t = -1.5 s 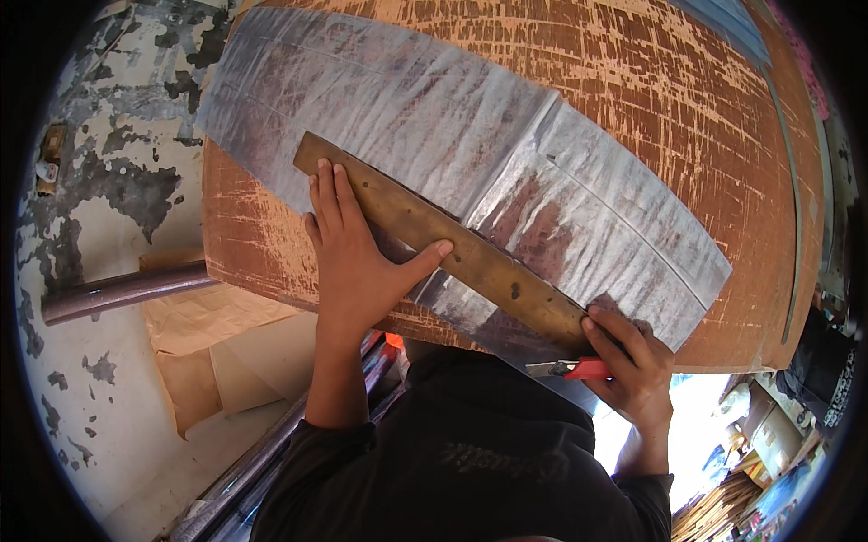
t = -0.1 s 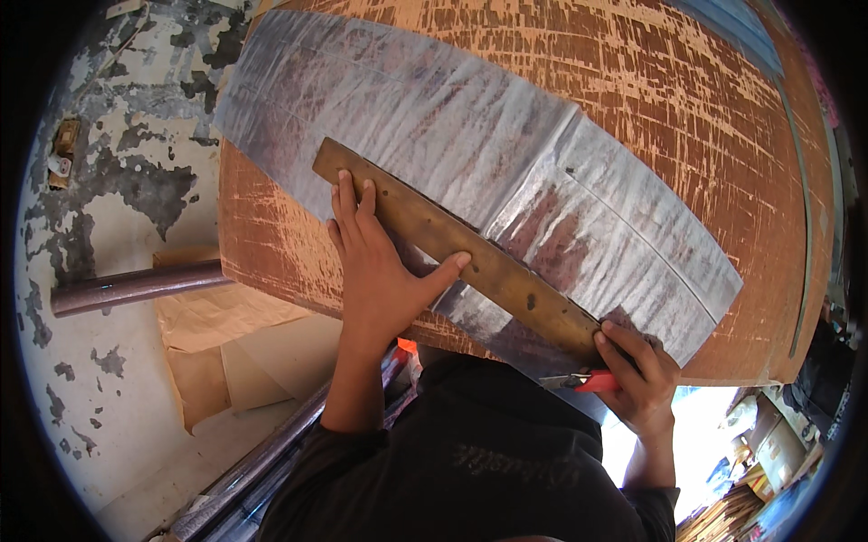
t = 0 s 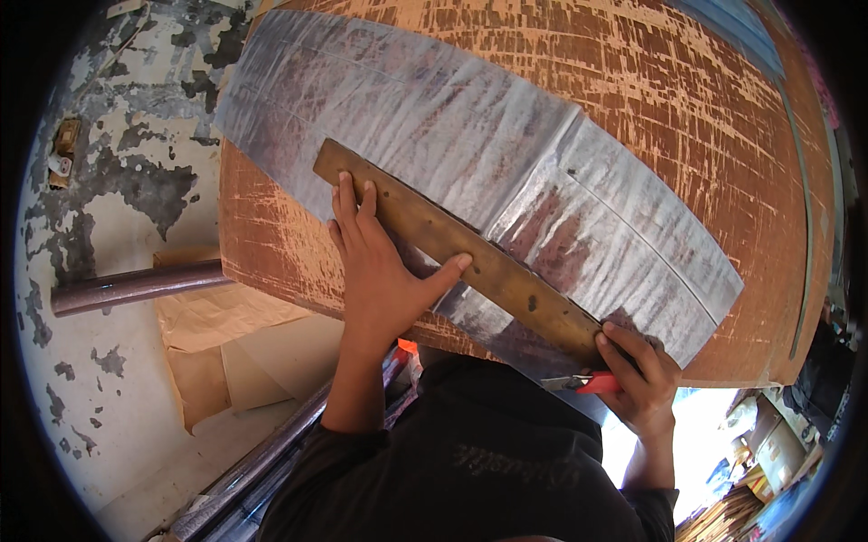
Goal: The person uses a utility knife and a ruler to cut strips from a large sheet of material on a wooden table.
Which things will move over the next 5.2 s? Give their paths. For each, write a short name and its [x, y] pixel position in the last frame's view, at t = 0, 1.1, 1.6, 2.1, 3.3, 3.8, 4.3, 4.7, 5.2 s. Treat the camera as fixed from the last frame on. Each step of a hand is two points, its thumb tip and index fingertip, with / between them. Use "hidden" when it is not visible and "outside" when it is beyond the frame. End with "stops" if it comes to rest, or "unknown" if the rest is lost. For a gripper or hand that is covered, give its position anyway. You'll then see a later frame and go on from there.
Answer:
brass-colored ruler: [464, 252] [465, 251] [468, 250] [468, 257] [434, 232] [439, 236] [457, 237] stops
red utility knife: [591, 383] [593, 384] [591, 383] [590, 387] [389, 169] [434, 188] [554, 274] [576, 291] [621, 327]
left hand: [466, 261]/[365, 183] [455, 257]/[366, 183] [465, 259]/[373, 183] [474, 275]/[371, 186] [489, 278]/[384, 190] [484, 275]/[384, 186] [492, 274]/[380, 184] unknown
right hand: [601, 379]/[602, 337] [604, 379]/[604, 338] [594, 379]/[602, 337] [593, 380]/[601, 340] [440, 210]/[390, 147] [450, 237]/[404, 165] [558, 311]/[502, 231] [587, 335]/[527, 250] [631, 368]/[574, 286]

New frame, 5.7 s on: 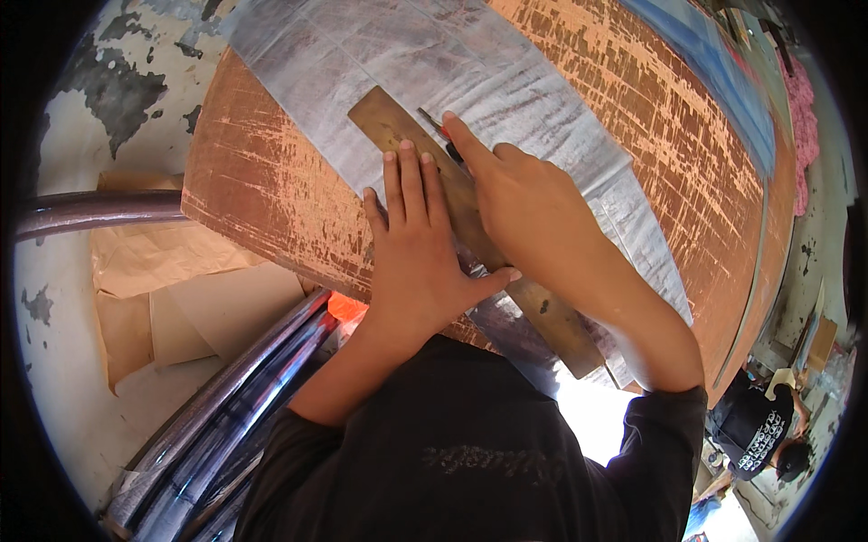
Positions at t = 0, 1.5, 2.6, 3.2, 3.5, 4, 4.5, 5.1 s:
brass-colored ruler: [469, 221] [477, 224] [449, 220] [474, 217] [479, 223] [481, 226] [466, 217] [478, 221]
red utility knife: [452, 146] [475, 164] [455, 150] [549, 245] [585, 297] [567, 256] [445, 153] [562, 263]
right hand: [485, 189]/[455, 118] [514, 216]/[484, 142] [449, 193]/[431, 119] [530, 283]/[510, 199] [579, 333]/[550, 256] [599, 318]/[571, 238] [482, 201]/[448, 123] [556, 302]/[526, 222]

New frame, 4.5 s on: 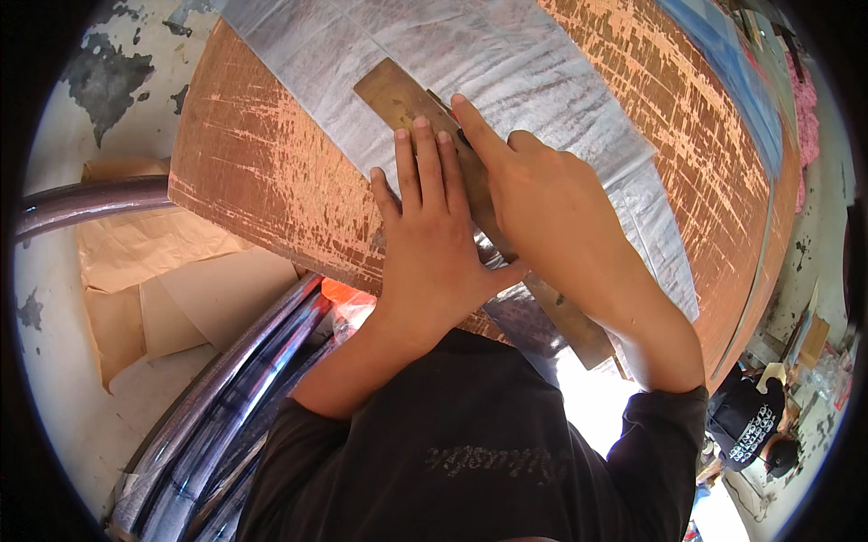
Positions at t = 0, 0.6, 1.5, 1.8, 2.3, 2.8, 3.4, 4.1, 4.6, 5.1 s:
brass-colored ruler: [480, 201] [494, 206] [485, 204] [481, 203] [495, 205] [504, 220] [492, 227] [492, 210] [709, 220] [728, 251]
red utility knife: [461, 131] [582, 253] [460, 119] [457, 122] [588, 267] [617, 319] [601, 156] [544, 319] [718, 328] [686, 361]
large clear plastic sheet: [562, 127] [562, 127] [562, 127] [562, 127] [562, 127] [562, 127] [576, 145] [593, 161] stops
clear plastic strip: hidden hidden hidden hidden hidden hidden [462, 255] [450, 245] [467, 230] [445, 176]
left hand: [518, 260]/[440, 139] [516, 256]/[434, 133] [521, 260]/[440, 139] [522, 258]/[441, 138] [519, 255]/[436, 132] [516, 254]/[431, 131] [500, 267]/[422, 144] [465, 254]/[416, 165] [428, 169]/[419, 92] outside/[220, 8]
right hand: [499, 184]/[466, 99] [573, 293]/[548, 209] [495, 164]/[465, 99] [489, 170]/[453, 90] [586, 305]/[559, 223] [643, 355]/[619, 294] [563, 196]/[594, 146] [548, 327]/[571, 314] [693, 313]/[720, 302] [674, 348]/[680, 347]

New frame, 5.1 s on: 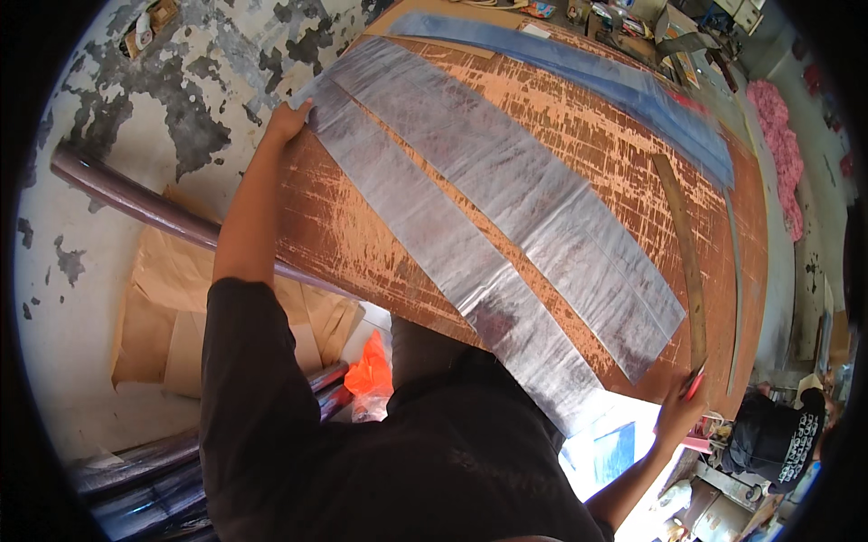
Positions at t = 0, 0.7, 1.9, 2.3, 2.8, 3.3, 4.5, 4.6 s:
red utility knife: [694, 385] [753, 420] [657, 297] [627, 337] [627, 334] [626, 337] [672, 383] [672, 383]
large clear plastic sheet: [522, 183] [522, 183] [529, 201] [509, 215] [507, 212] [510, 224] [517, 221] [517, 221]
clear plastic strip: [461, 268] [488, 265] [611, 79] stops
left hand: [310, 100]/[294, 108] [218, 102]/[228, 101] [496, 202]/[482, 140] [467, 224]/[446, 164] [447, 240]/[430, 194] [426, 248]/[423, 214] [365, 250]/[361, 204] [360, 253]/[357, 205]
right hand: [677, 375]/[686, 375] [715, 389]/[730, 406] [645, 302]/[663, 290] [623, 333]/[636, 338] [625, 335]/[638, 338] [625, 334]/[639, 336] [669, 367]/[659, 365] [669, 366]/[658, 364]

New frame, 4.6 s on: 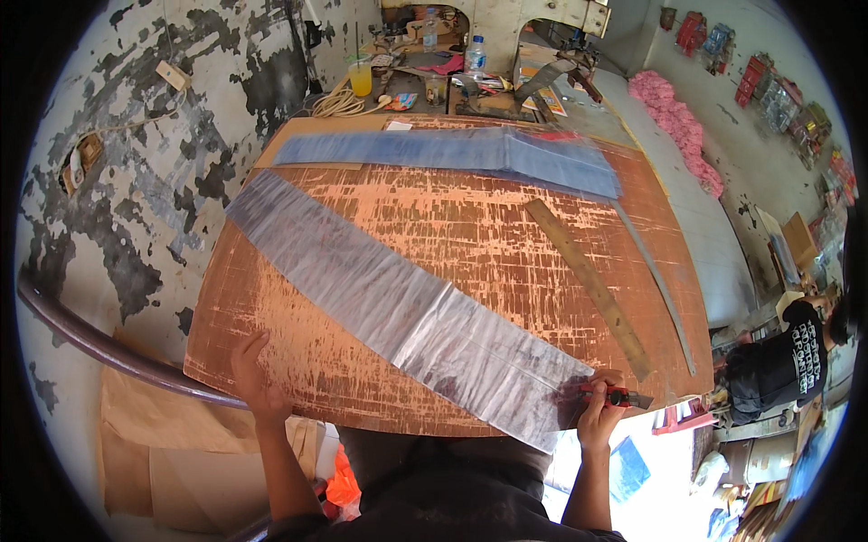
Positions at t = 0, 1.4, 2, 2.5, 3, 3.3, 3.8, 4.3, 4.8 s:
brass-colored ruler: [594, 283] [594, 283] [594, 283] [594, 283] [590, 279] [591, 277] [598, 280] [433, 317] [417, 332]
red utility knife: [614, 396] [628, 400] [629, 406] [623, 382] [639, 336] [645, 332] [665, 327] [539, 339] [516, 364]
left hand: [276, 378]/[267, 337] [283, 365]/[277, 341] [274, 365]/[273, 340] [284, 361]/[280, 340] [289, 357]/[284, 338] [289, 355]/[283, 337] [293, 349]/[287, 338] [363, 311]/[337, 275] [383, 314]/[339, 276]
right hand: [604, 383]/[593, 387] [614, 386]/[604, 385] [619, 388]/[608, 387] [610, 374]/[605, 374] [626, 358]/[645, 345] [628, 357]/[646, 342] [640, 341]/[648, 336] [510, 359]/[521, 357] [500, 382]/[510, 360]

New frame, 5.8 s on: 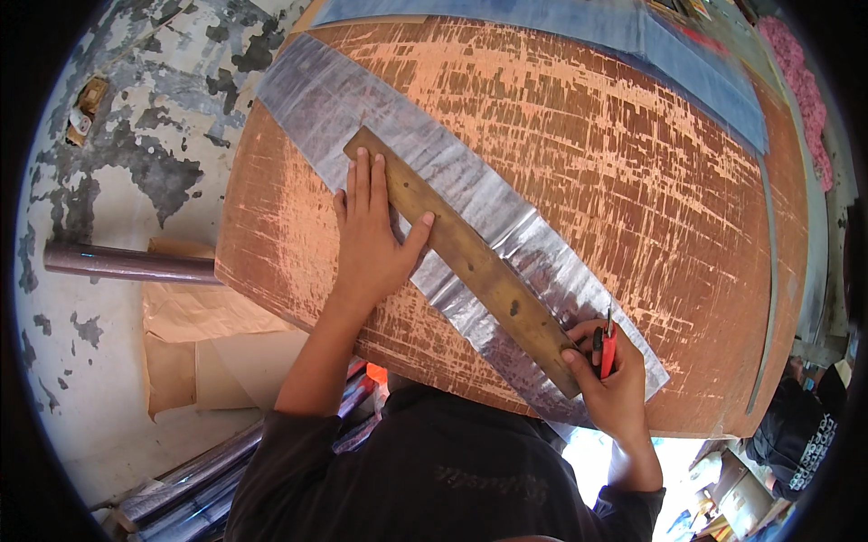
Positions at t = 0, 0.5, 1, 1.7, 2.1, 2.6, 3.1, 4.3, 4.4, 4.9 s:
brass-colored ruler: [467, 256] [467, 260] [471, 260] [467, 251] [467, 251] [466, 251] [468, 252] [457, 272] [458, 272] [476, 262]
red utility knife: [608, 347] [614, 347] [622, 344] [606, 339] [602, 341] [598, 343] [600, 347] [605, 349] [584, 358] [579, 354]
left hand: [425, 217]/[376, 157] [434, 229]/[380, 162] [449, 252]/[377, 163] [455, 258]/[380, 164] [459, 264]/[379, 169] [463, 273]/[383, 177] [461, 270]/[385, 175] [459, 284]/[385, 181] stops
right hand: [565, 356]/[576, 336] [568, 355]/[576, 338] [569, 352]/[582, 336] [579, 351]/[616, 339] [579, 353]/[615, 343] [579, 352]/[614, 345] [579, 355]/[615, 346] [593, 362]/[621, 341] [576, 370]/[602, 351] [578, 369]/[597, 342]

